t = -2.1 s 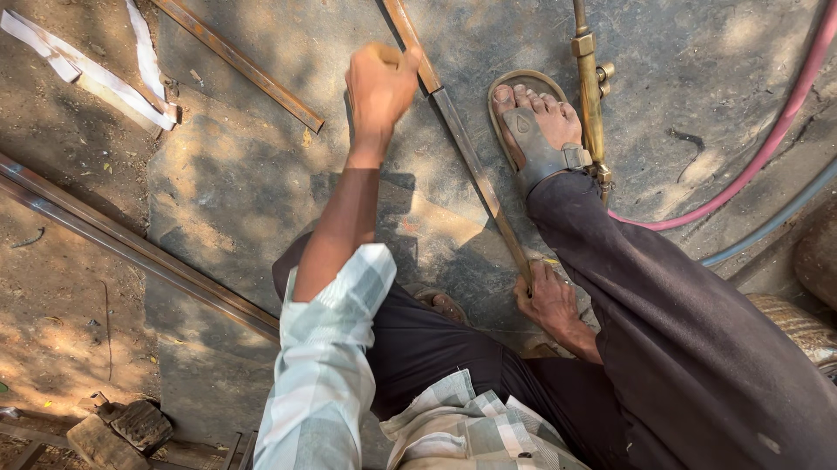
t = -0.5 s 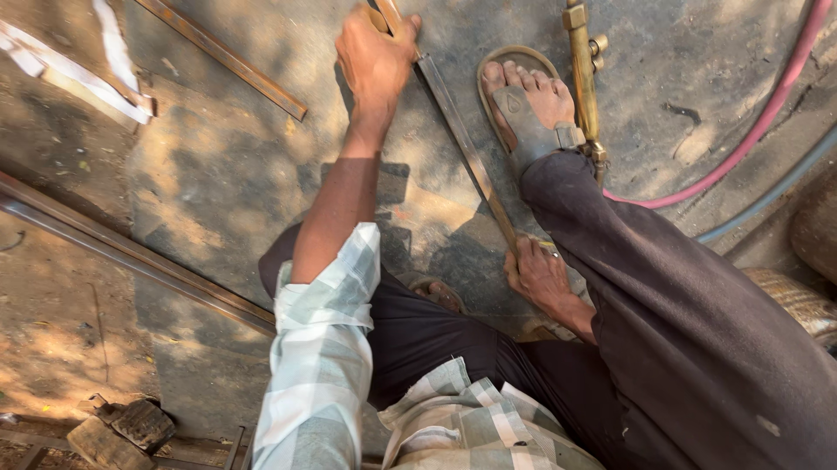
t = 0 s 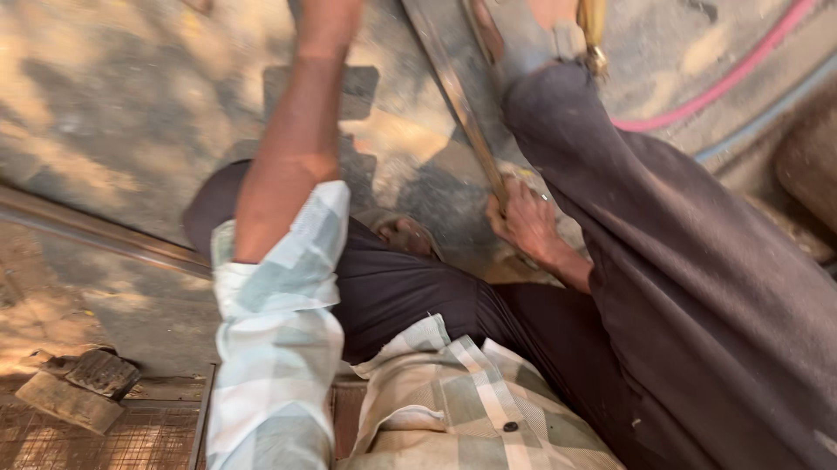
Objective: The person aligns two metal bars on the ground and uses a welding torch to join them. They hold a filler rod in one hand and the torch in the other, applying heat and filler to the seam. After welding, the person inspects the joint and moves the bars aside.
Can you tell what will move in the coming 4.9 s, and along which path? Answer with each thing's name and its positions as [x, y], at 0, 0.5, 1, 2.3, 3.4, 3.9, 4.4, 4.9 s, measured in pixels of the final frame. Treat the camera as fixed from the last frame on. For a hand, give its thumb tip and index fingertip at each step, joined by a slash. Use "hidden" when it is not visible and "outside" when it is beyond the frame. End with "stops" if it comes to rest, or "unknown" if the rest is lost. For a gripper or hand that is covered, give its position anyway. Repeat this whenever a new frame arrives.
dark square metal bar: [452, 94] [445, 72] [444, 77] [442, 104] [439, 92] [439, 91] stops
right hand: [492, 201]/[507, 183] [485, 183]/[497, 154] [479, 182]/[495, 152] [473, 182]/[492, 172] [462, 184]/[488, 167] [465, 183]/[489, 165] [468, 184]/[491, 165] [472, 182]/[494, 160]

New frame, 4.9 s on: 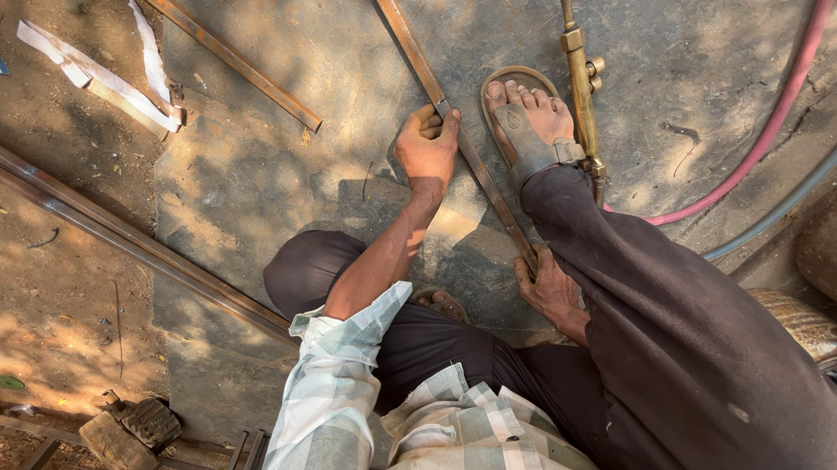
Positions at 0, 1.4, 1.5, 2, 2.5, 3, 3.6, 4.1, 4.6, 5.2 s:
dark square metal bar: [488, 185] [468, 171] stops
brass welding torch: [577, 65] [562, 37] [565, 45] [572, 82] [572, 82] [572, 82] [572, 82] [572, 82] [572, 82] [594, 36]
green lighter: hidden [348, 240] [348, 240] [304, 289] [265, 330] [232, 366] [248, 356] [289, 307] [368, 215] [392, 153]
thin wire filler rod: hidden hidden hidden hidden [113, 301] [113, 301] hidden hidden hidden [337, 86]
left hand: [457, 110]/[433, 104] [320, 261]/[316, 255] [326, 250]/[316, 249] [296, 292]/[285, 294] [225, 387]/[226, 388] [222, 364]/[219, 368] [241, 355]/[241, 359] [239, 321]/[225, 316] [386, 207]/[377, 197] [380, 125]/[391, 113]
right hand: [514, 267]/[535, 249] [591, 92]/[610, 72] [598, 90]/[616, 71] outside [295, 58]/outside [107, 315]/[106, 304] [95, 299]/[90, 296] [355, 213]/[327, 204] [480, 116]/[471, 70] [568, 73]/[626, 71]

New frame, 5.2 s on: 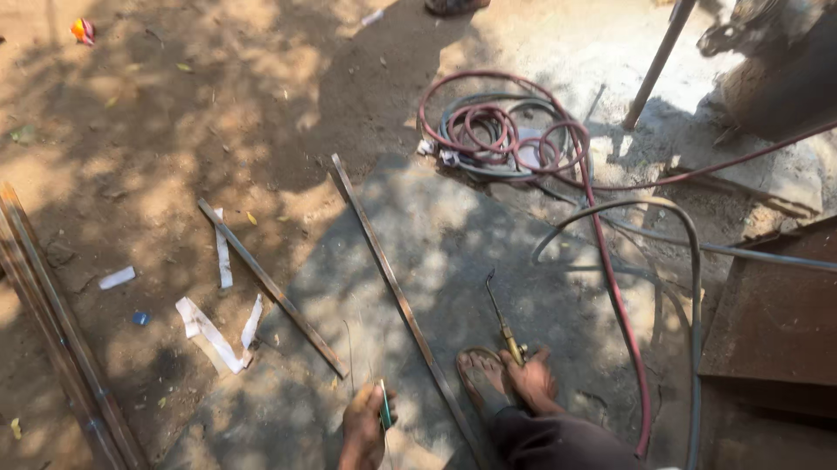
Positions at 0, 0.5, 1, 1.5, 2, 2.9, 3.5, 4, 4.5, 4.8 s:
brass welding torch: [513, 346] [553, 348] [521, 383] [517, 392] [553, 375] [537, 396] [531, 407] stops
green lighter: [386, 413] [361, 386] [391, 381] [399, 382] [278, 434] outside stops
thin wire filler rod: [351, 366] [341, 341] [389, 345] [391, 339] [283, 385] outside outside stops
left hand: [381, 389]/[388, 384] [356, 373]/[356, 356] [396, 373]/[386, 356] [405, 369]/[395, 356] [291, 416]/[284, 408] [331, 426]/[325, 420] [393, 417]/[384, 414] stops
right hand: [503, 367]/[539, 369] [554, 376]/[562, 378] [524, 410]/[548, 407] [523, 414]/[549, 406] [549, 413]/[557, 411] [535, 426]/[538, 432] [530, 423]/[532, 433] [532, 428]/[538, 437] stops

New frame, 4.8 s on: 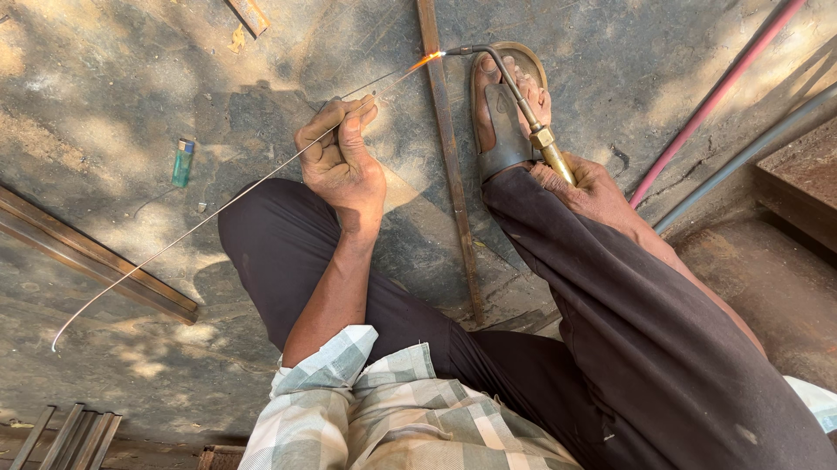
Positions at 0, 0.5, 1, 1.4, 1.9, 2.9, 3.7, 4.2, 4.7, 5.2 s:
thin wire filler rod: [238, 197] [239, 197] [240, 197] [241, 195] [242, 195] [245, 194] [247, 194] [251, 193] stops

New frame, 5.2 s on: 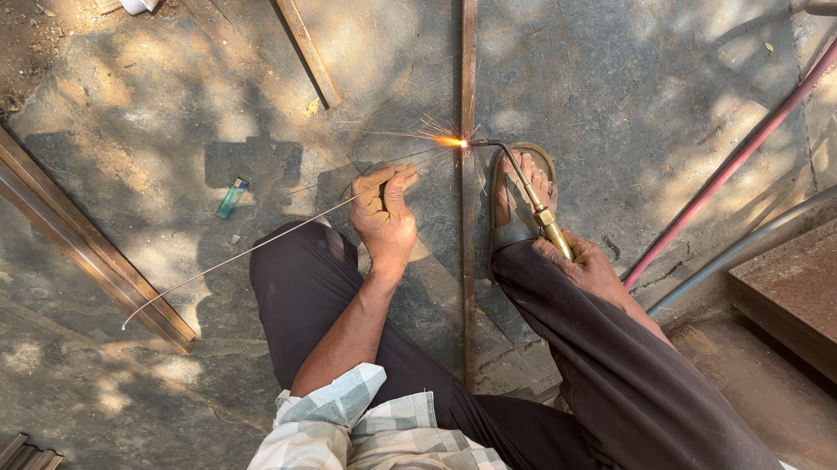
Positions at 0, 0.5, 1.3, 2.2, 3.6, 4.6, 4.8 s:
rusty square metal bar: [468, 50] [468, 50] [468, 50] [473, 6] [468, 66] [473, 73] [474, 84]
dark square metal bar: [468, 268] [468, 268] [468, 268] [465, 280] [452, 260] stops
brass welding torch: [549, 225] [591, 218] [646, 188] [659, 234] [622, 230] [590, 225] [607, 227]
thin wire filler rod: [288, 231] [266, 215] [254, 180] stops
left hand: [400, 176]/[394, 174] [352, 162]/[350, 160] [389, 159]/[382, 156] [467, 214]/[436, 194] [465, 217]/[436, 202] stops
right hand: [541, 246]/[537, 251] [572, 236]/[568, 237] [615, 201]/[617, 200] [629, 243]/[628, 238] [598, 246]/[594, 246] [571, 240]/[567, 245] [585, 242]/[581, 245]

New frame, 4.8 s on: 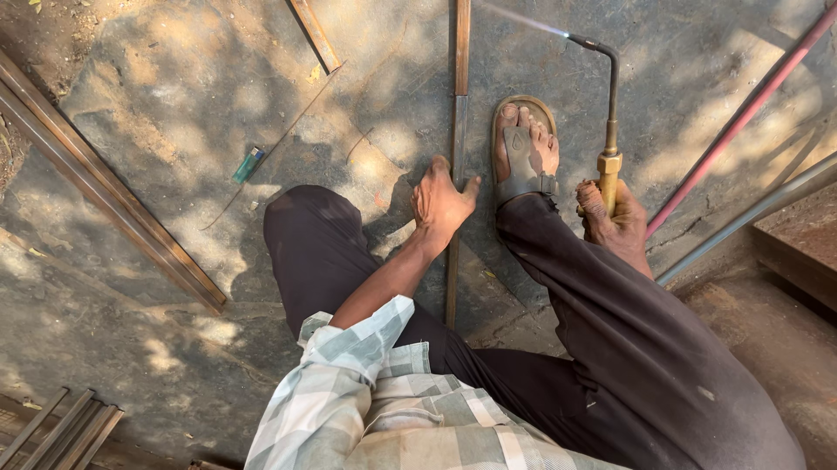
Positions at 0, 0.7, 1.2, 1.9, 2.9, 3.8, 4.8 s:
brass welding torch: [608, 174] [566, 179] [553, 178] stops
thin wire filler rod: [271, 151] [268, 147] [290, 139] [303, 148] stops
left hand: [474, 176]/[444, 166] [276, 121]/[293, 96] [300, 116]/[302, 115] [386, 131]/[378, 124] [386, 127]/[376, 124] [387, 128]/[380, 122] [392, 125]/[385, 119]
right hand: [585, 190]/[583, 195] [553, 200]/[553, 203] [542, 196]/[538, 202] stops

